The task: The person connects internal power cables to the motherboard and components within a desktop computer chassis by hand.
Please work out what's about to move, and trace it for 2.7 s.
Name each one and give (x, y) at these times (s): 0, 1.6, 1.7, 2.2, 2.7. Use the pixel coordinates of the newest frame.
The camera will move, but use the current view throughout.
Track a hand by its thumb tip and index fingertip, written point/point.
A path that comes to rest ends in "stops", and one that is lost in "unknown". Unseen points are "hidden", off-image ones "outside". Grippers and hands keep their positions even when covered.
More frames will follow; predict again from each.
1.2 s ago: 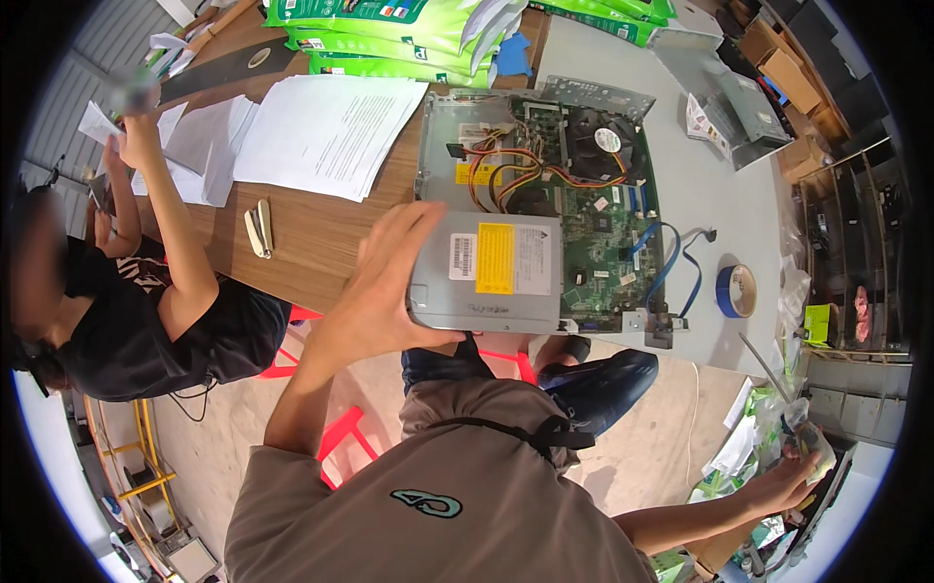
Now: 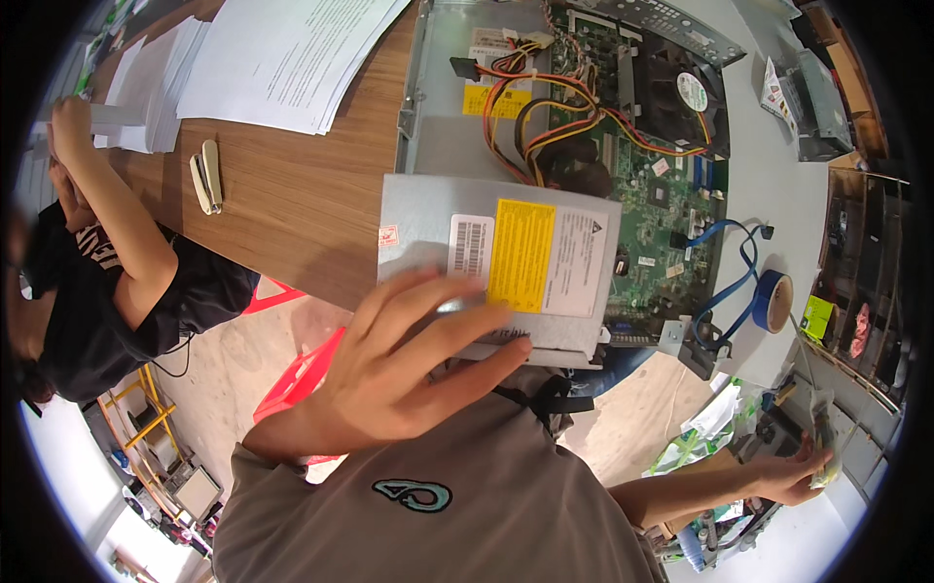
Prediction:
long screwdriver with translucent handle: (822, 415) (804, 448) (805, 450) (791, 462) (794, 450)
left hand: (482, 383)/(525, 340) (530, 254)/(578, 207) (532, 252)/(579, 203) (520, 374)/(577, 225) (520, 383)/(582, 234)
right hand: (828, 453)/(830, 454) (802, 485)/(806, 480) (802, 490)/(805, 484) (783, 506)/(786, 499) (787, 495)/(792, 488)

